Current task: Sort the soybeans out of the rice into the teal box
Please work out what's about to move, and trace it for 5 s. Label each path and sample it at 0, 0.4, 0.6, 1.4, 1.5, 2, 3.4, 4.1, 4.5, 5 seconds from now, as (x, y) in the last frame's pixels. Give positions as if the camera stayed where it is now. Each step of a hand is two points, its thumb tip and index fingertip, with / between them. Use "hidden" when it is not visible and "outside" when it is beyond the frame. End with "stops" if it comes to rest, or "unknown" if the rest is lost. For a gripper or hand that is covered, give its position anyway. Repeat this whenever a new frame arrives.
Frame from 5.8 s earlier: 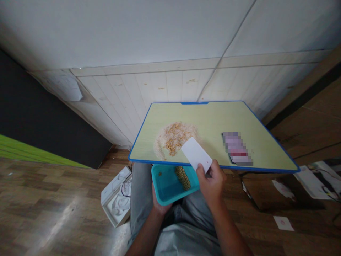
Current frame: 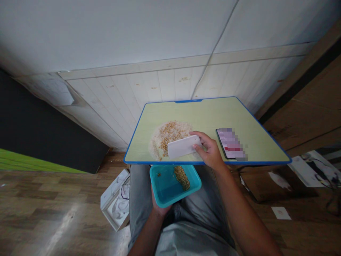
white plastic card: (184, 146) (184, 146) (181, 147) (185, 145) (191, 140) (190, 139) (189, 146) (195, 144) (196, 148) (197, 143)
right hand: (192, 145)/(189, 135) (191, 146)/(188, 135) (190, 148)/(186, 137) (195, 146)/(191, 136) (199, 143)/(197, 132) (199, 142)/(198, 131) (198, 145)/(194, 134) (205, 142)/(202, 133) (207, 144)/(201, 134) (209, 141)/(205, 132)

